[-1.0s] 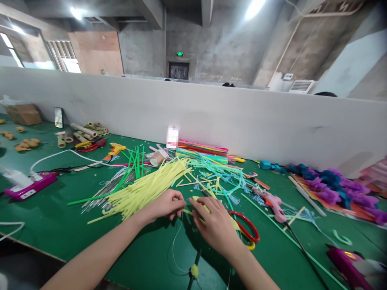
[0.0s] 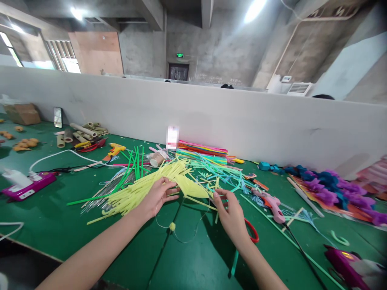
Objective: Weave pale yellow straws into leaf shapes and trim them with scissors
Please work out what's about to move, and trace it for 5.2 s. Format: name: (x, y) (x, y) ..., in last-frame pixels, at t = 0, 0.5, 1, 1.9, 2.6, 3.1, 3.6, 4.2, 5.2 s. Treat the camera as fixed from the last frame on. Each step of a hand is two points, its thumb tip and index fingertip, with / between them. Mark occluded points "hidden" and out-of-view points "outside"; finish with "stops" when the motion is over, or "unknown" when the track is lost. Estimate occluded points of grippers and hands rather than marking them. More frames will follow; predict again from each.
pale yellow woven leaf: (192, 188) (199, 188) (205, 189) (195, 179) (192, 181) (205, 195) (203, 197) (200, 196) (193, 184)
dark stem with yellow bud and thin wire: (172, 227) (177, 233) (184, 238) (178, 226) (165, 222) (167, 233) (165, 234) (161, 232) (159, 225)
left hand: (176, 184)/(170, 184) (182, 191)/(173, 186) (180, 186)/(184, 190) (190, 197)/(194, 193) (186, 189)/(186, 196) (196, 203)/(197, 212) (196, 207)/(195, 215) (195, 203)/(192, 213) (189, 192)/(188, 201)
right hand: (216, 194)/(215, 193) (188, 209)/(183, 207) (199, 207)/(193, 204) (192, 226)/(186, 200) (212, 198)/(206, 198) (202, 205)/(216, 184) (199, 207)/(208, 189) (200, 209)/(205, 190) (206, 204)/(202, 201)

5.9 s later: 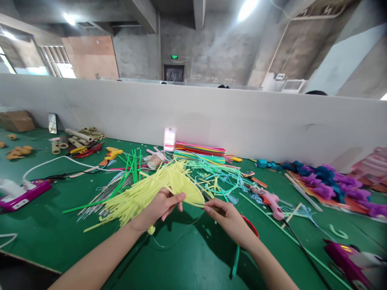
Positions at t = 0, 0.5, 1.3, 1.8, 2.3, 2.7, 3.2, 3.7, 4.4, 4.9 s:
dark stem with yellow bud and thin wire: (151, 230) (152, 231) (158, 238) (157, 234) (159, 237) (158, 237) (158, 238) (165, 246) (166, 249) (167, 250)
left hand: (186, 194)/(181, 212) (188, 199)/(182, 212) (189, 199)/(188, 210) (183, 191)/(185, 206) (187, 195)/(188, 209) (187, 195)/(188, 210) (188, 195)/(188, 210) (189, 196)/(189, 210) (189, 198)/(190, 213) (181, 192)/(187, 211)
right hand: (206, 207)/(202, 209) (206, 206)/(205, 209) (204, 204)/(205, 209) (212, 196)/(202, 199) (210, 198)/(201, 203) (209, 199)/(202, 203) (210, 197)/(203, 199) (214, 197)/(207, 202) (208, 198)/(206, 203) (214, 195)/(205, 204)

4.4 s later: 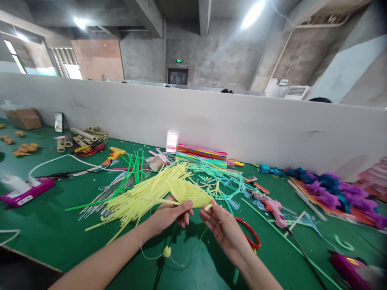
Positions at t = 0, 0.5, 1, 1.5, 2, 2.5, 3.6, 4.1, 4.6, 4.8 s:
pale yellow woven leaf: (190, 193) (190, 194) (191, 208) (195, 207) (197, 205) (199, 204) (206, 213) (208, 219) (209, 223) (209, 223)
dark stem with yellow bud and thin wire: (167, 252) (168, 253) (157, 268) (159, 257) (164, 257) (165, 257) (177, 269) (172, 278) (172, 283) (172, 282)
left hand: (192, 201)/(192, 216) (184, 195)/(189, 214) (185, 226)/(190, 220) (188, 223)/(193, 214) (189, 218)/(191, 220) (192, 217)/(194, 218) (179, 198)/(175, 204) (180, 194)/(180, 191) (180, 197)/(182, 191) (175, 202)/(182, 192)
right hand: (211, 202)/(208, 207) (216, 199)/(207, 208) (214, 204)/(204, 204) (206, 211)/(201, 202) (209, 208)/(204, 199) (210, 208)/(205, 198) (208, 211)/(205, 210) (204, 228)/(201, 212) (203, 234)/(200, 213) (203, 234)/(201, 213)

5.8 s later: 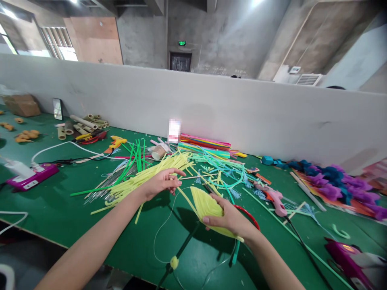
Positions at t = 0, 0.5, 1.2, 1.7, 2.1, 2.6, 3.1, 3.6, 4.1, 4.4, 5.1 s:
pale yellow woven leaf: (210, 211) (210, 210) (210, 211) (215, 217) (221, 225) (218, 225) (217, 226) (218, 227) stops
dark stem with yellow bud and thin wire: (174, 263) (175, 262) (174, 262) (177, 265) (179, 272) (177, 274) (176, 275) (176, 276) (176, 275) (176, 275) (178, 278)
left hand: (182, 184)/(186, 175) (180, 186)/(186, 176) (184, 181)/(184, 175) (188, 183)/(185, 184) (194, 192)/(193, 198) (197, 191)/(194, 197) (198, 191)/(197, 197) (200, 201)/(197, 197) (200, 199)/(198, 198) (197, 200)/(199, 201) (193, 213)/(191, 226)
right hand: (203, 220)/(201, 201) (204, 219)/(201, 200) (204, 222)/(200, 203) (205, 218)/(203, 201) (203, 223)/(205, 211) (201, 218)/(201, 216) stops

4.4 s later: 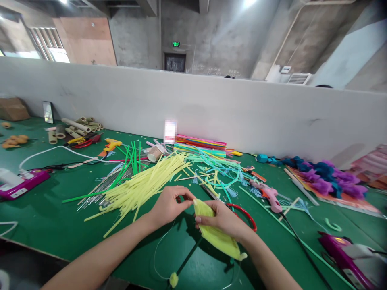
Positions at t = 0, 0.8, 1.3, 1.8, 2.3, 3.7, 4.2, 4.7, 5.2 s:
pale yellow woven leaf: (215, 228) (216, 229) (225, 215) (206, 206) (189, 198) (183, 188) (181, 187) (177, 183) (173, 182)
dark stem with yellow bud and thin wire: (174, 280) (175, 282) (175, 218) (181, 185) (185, 157) (195, 149) (197, 150) (193, 147) (204, 153)
left hand: (193, 201)/(196, 202) (190, 214)/(187, 228) (178, 176)/(185, 183) (215, 230)/(217, 213) (175, 173)/(178, 184) (185, 184)/(187, 181) (184, 183)/(184, 179) (186, 184)/(187, 182) (184, 183)/(181, 177)
right hand: (197, 221)/(197, 218) (197, 217)/(198, 218) (217, 187)/(212, 192) unknown

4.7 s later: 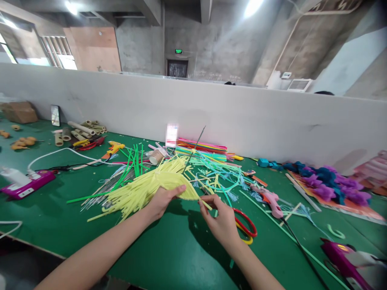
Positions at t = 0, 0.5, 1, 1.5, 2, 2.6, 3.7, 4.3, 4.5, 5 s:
pale yellow woven leaf: (178, 185) (174, 185) (178, 188) (180, 190) (177, 187) (178, 186) (173, 183) (172, 181) (173, 182) (178, 186)
dark stem with yellow bud and thin wire: (193, 151) (204, 156) (213, 166) (213, 167) (210, 167) (213, 167) (202, 157) (199, 158) (200, 159) (208, 164)
right hand: (202, 204)/(201, 203) (212, 210)/(206, 203) (204, 201)/(199, 193) (200, 203)/(193, 194) (197, 206)/(191, 202) (197, 205)/(192, 194) (194, 208)/(192, 196) (191, 209)/(188, 201) (188, 212)/(187, 203) (188, 212)/(190, 212)

